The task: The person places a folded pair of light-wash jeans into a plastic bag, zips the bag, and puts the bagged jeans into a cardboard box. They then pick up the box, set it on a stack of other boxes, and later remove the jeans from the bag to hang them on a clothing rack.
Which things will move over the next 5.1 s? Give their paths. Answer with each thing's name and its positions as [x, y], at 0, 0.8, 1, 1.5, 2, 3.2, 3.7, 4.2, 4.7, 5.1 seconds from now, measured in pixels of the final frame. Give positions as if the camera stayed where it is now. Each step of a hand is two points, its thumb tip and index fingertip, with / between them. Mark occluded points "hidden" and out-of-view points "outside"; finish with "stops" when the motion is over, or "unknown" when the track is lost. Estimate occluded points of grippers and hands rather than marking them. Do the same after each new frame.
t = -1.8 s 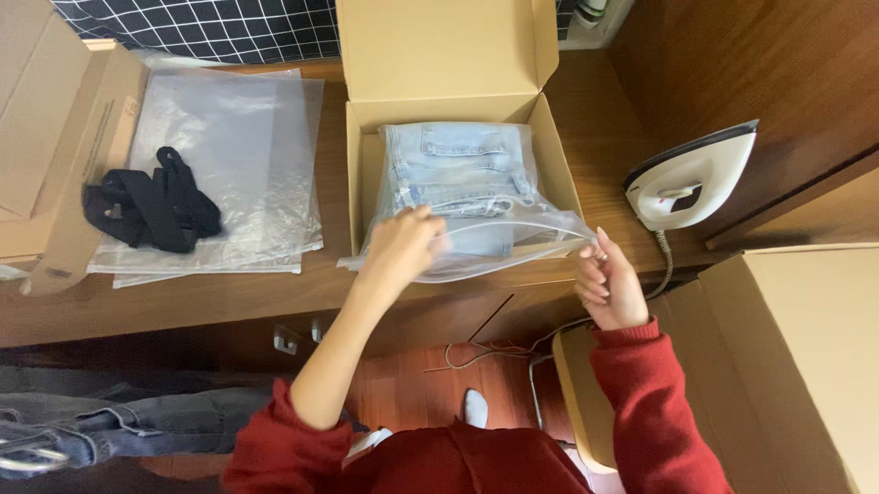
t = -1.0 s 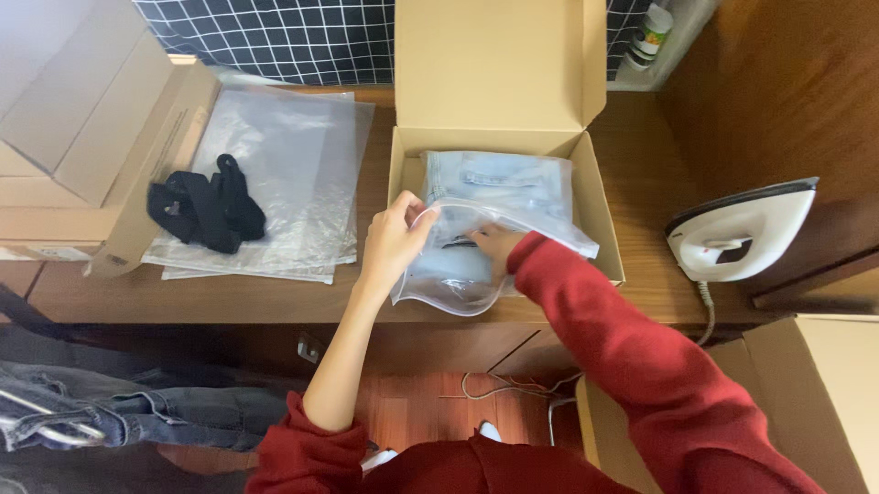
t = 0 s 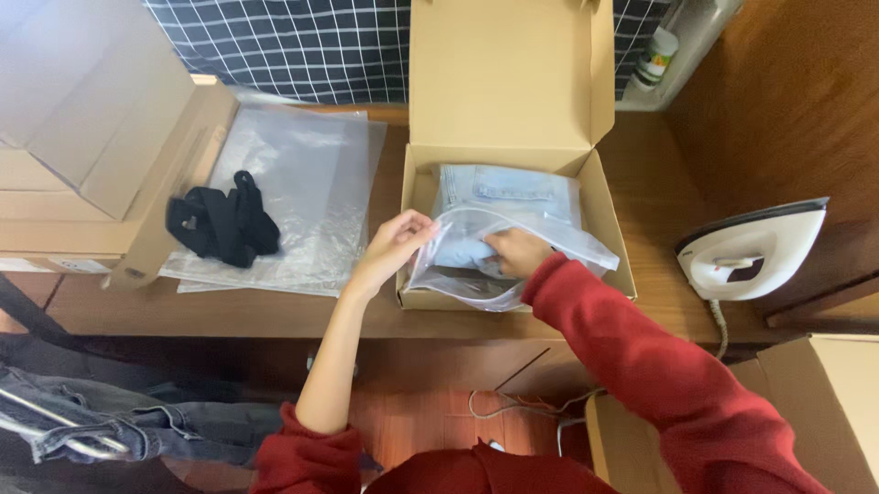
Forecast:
light-wash ripped jeans: [501, 217] [563, 157] [599, 138] [668, 155] [730, 160] [781, 132] [733, 142] [709, 156] [575, 249] [531, 392]
clear plastic zip bag: [505, 233] [605, 148] [629, 138] [537, 164] [492, 157] [452, 198] [467, 219] [447, 247] stops
left hand: [436, 227]/[433, 228] [430, 154]/[441, 162] [433, 148]/[433, 151] [354, 124]/[358, 125] [335, 124]/[333, 129] [299, 147]/[302, 154] [307, 148]/[311, 151] [254, 155]/[253, 158] [491, 272]/[452, 242] [445, 460]/[414, 418]
right hand: [496, 258]/[495, 252] [674, 120]/[688, 91] [737, 112]/[753, 90] [824, 146]/[830, 126] outside outside [847, 269]/[857, 245] [826, 189]/[834, 159] [671, 243]/[674, 202] [608, 364]/[608, 320]

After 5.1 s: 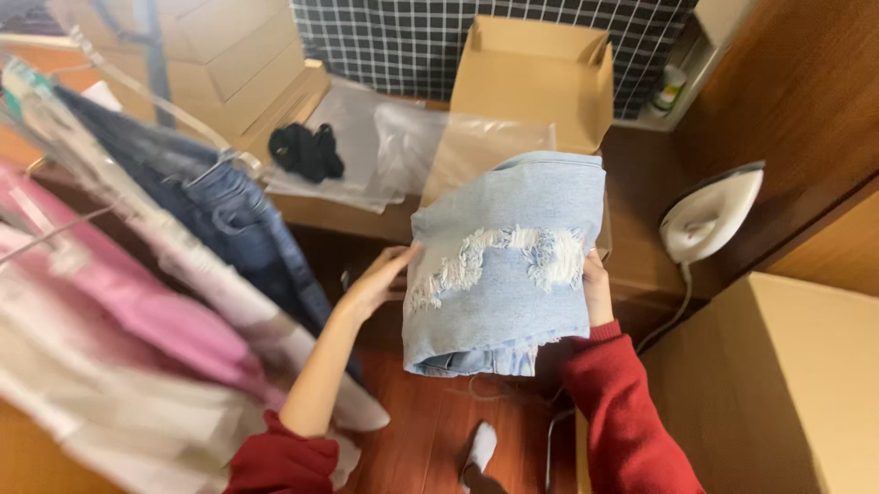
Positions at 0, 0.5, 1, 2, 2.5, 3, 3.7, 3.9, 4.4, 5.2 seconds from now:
light-wash ripped jeans: [501, 265] [467, 368] [449, 412] [486, 450] outside outside outside outside outside outside
left hand: [424, 241]/[410, 249] [383, 346]/[353, 324] [457, 403]/[465, 380] outside/[457, 479] [410, 480]/[355, 452] outside/[290, 473] outside outside outside outside
right hand: [566, 256]/[572, 228] [576, 352]/[577, 330] [575, 356]/[552, 350] [497, 398]/[504, 342] [511, 431]/[514, 378] outside/[491, 419] [402, 438]/[393, 400] outside outside [485, 353]/[471, 341]

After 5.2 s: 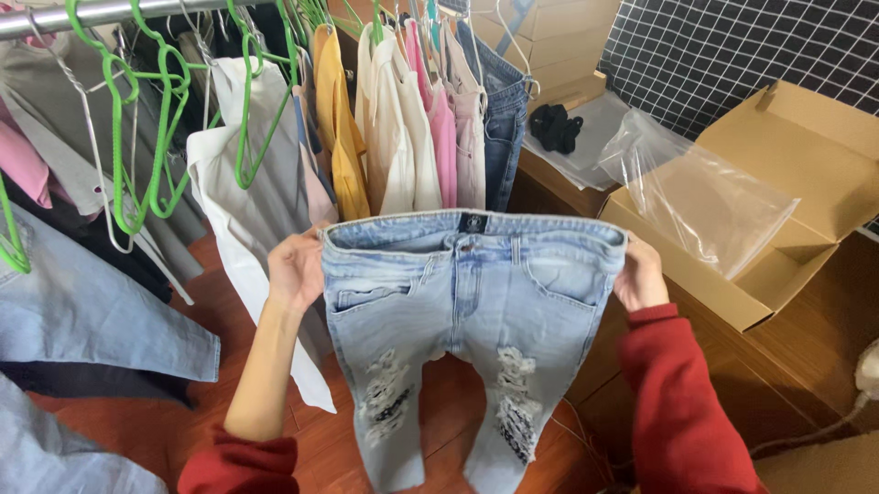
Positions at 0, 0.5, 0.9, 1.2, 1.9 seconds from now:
light-wash ripped jeans: [464, 313] [428, 321] [323, 332] [205, 368] [33, 392]
left hand: [322, 237]/[327, 230] [269, 263]/[259, 246] [121, 277]/[131, 278] outside outside
right hand: [609, 247]/[604, 235] [564, 221]/[570, 205] [458, 204]/[443, 206] [335, 231]/[325, 227] [86, 206]/[105, 192]

